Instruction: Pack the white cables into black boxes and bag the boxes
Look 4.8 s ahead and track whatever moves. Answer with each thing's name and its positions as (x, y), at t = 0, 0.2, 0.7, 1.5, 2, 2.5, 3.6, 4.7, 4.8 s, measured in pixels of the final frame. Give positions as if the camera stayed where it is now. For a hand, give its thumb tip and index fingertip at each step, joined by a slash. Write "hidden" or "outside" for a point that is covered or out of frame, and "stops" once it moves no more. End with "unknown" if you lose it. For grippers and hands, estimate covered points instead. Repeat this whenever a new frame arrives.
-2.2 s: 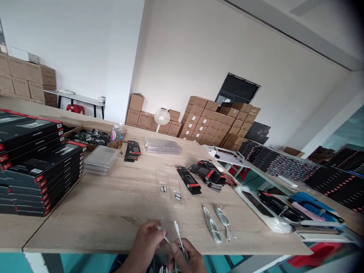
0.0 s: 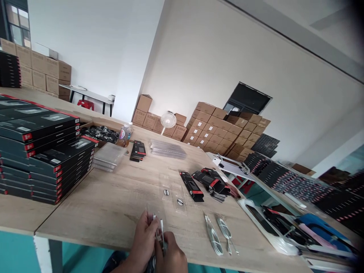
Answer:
white coiled cable: (159, 250) (160, 251) (164, 253) (163, 257) (165, 243) (162, 258) (176, 259) (157, 220) (157, 220)
clear plastic tray: (156, 244) (158, 240) (163, 239) (164, 250) (165, 238) (165, 253) (181, 255) (163, 207) (163, 207)
left hand: (161, 216)/(157, 223) (162, 215)/(159, 221) (169, 224)/(165, 221) (169, 220)/(163, 225) (163, 210)/(159, 214) (168, 221)/(163, 225) (168, 271)/(167, 222) (144, 213)/(143, 196) (142, 212)/(142, 195)
right hand: (159, 238)/(158, 238) (165, 236)/(162, 237) (170, 237)/(167, 243) (167, 245)/(168, 243) unknown

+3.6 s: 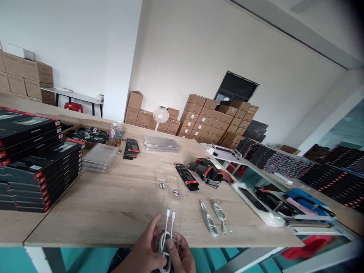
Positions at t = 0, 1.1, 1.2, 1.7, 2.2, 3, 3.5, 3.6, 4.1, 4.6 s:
white coiled cable: (166, 246) (147, 212) (147, 212) (147, 212) (134, 207) (137, 194) (141, 205) stops
clear plastic tray: (167, 241) (149, 198) (149, 198) (149, 198) (133, 206) hidden hidden hidden hidden hidden
black box with red stripe: (187, 176) (189, 174) (188, 172) (108, 206) (121, 201) (140, 193) (141, 203) stops
left hand: (164, 258)/(162, 213) (139, 208)/(137, 192) (137, 207)/(136, 191) (100, 223)/(111, 193) unknown
right hand: (169, 240)/(167, 234) (188, 178)/(186, 182) (189, 176)/(187, 180) (142, 208)/(130, 205) (148, 206)/(139, 195) (151, 191)/(163, 173) (157, 198)/(155, 191) (160, 198)/(161, 187) (158, 199)/(162, 193) (160, 192)/(163, 185)

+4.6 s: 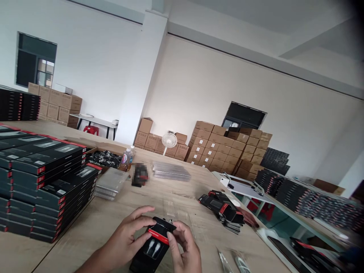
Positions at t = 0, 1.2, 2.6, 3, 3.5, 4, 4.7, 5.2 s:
black box with red stripe: (152, 247) (153, 252) (118, 186) (84, 171) stops
white coiled cable: (224, 262) (224, 262) (224, 262) (224, 262) (224, 262) (224, 262) (215, 248) (150, 192)
left hand: (147, 231)/(155, 224) (154, 230)/(160, 230) (106, 212)/(124, 185) (76, 195)/(97, 180) (66, 191)/(68, 199) unknown
right hand: (171, 233)/(173, 223) (168, 237)/(167, 233) unknown

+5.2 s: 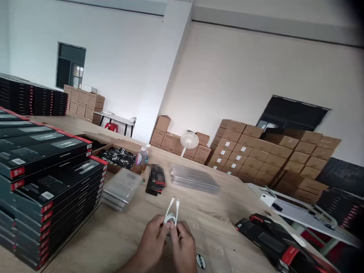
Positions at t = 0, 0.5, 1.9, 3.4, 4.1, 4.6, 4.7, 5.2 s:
white coiled cable: (171, 220) (186, 237) (190, 242) (202, 243) (191, 241) (182, 241) (184, 241) (182, 250)
clear plastic tray: (204, 264) (204, 264) (204, 264) (204, 264) (167, 243) (170, 251) (166, 247) (166, 253)
left hand: (170, 221)/(173, 226) (179, 239)/(173, 235) (177, 231)/(172, 250) (179, 231)/(180, 241) (168, 244)/(164, 224) (168, 226)/(154, 203) (168, 225)/(160, 206) (170, 219)/(167, 228)
right hand: (171, 221)/(168, 226) (186, 227)/(183, 222) (200, 228)/(193, 221) (197, 227)/(194, 228) (184, 241)/(184, 242) (179, 239)/(179, 242) (180, 234)/(179, 238) (179, 229)/(177, 240)

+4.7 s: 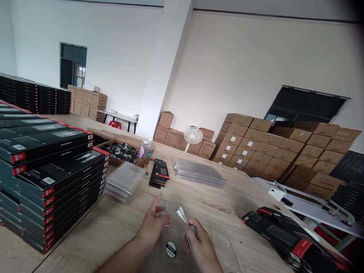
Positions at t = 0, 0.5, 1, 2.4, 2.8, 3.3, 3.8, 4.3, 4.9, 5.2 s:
white coiled cable: (189, 231) (187, 239) (181, 239) (171, 236) (171, 237) (171, 244) (161, 222) (160, 221) (165, 241) (163, 245)
clear plastic tray: (171, 237) (170, 243) (172, 237) (168, 233) (169, 233) (169, 239) (160, 223) (159, 221) (164, 234) (163, 240)
left hand: (172, 216)/(163, 198) (174, 210)/(171, 219) (170, 217)/(165, 202) (169, 209)/(164, 208) (172, 208)/(169, 205) (175, 214)/(172, 211) (158, 194)/(157, 200) (154, 193)/(154, 198) (170, 207)/(166, 210) (169, 208)/(166, 211)
right hand: (184, 225)/(183, 229) (183, 219)/(181, 230) (178, 219)/(182, 235) (172, 221)/(171, 225) (174, 220)/(170, 224) (171, 223)/(174, 236) (169, 232)/(168, 224) (168, 225)/(170, 216) (168, 226)/(167, 217) (166, 227)/(165, 217)

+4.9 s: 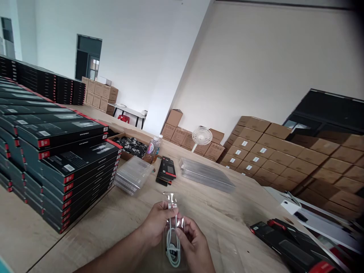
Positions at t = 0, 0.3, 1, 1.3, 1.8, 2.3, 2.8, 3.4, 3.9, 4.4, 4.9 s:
white coiled cable: (173, 240) (171, 243) (177, 240) (174, 241) (175, 250) (177, 249) (175, 260) (176, 256) (174, 260) (164, 250) (153, 245)
clear plastic tray: (173, 234) (171, 238) (176, 236) (174, 237) (176, 244) (177, 242) (175, 255) (177, 251) (174, 253) (166, 246) (155, 242)
left hand: (180, 207)/(175, 210) (179, 208)/(174, 210) (183, 212)/(181, 207) (183, 210)/(178, 202) (188, 218)/(182, 211) (188, 220)/(183, 212) (189, 229)/(180, 207) (188, 227)/(184, 211) (186, 256)/(180, 209) (179, 247)/(181, 205) (170, 245)/(175, 209)
right hand: (176, 226)/(175, 217) (174, 226)/(173, 216) (182, 225)/(182, 221) (183, 225)/(183, 217) (189, 224)/(193, 207) (190, 224)/(193, 207) (218, 223)/(217, 218) (192, 226)/(185, 216) (192, 238)/(187, 237) (189, 230)/(188, 235) (180, 236)/(174, 239)

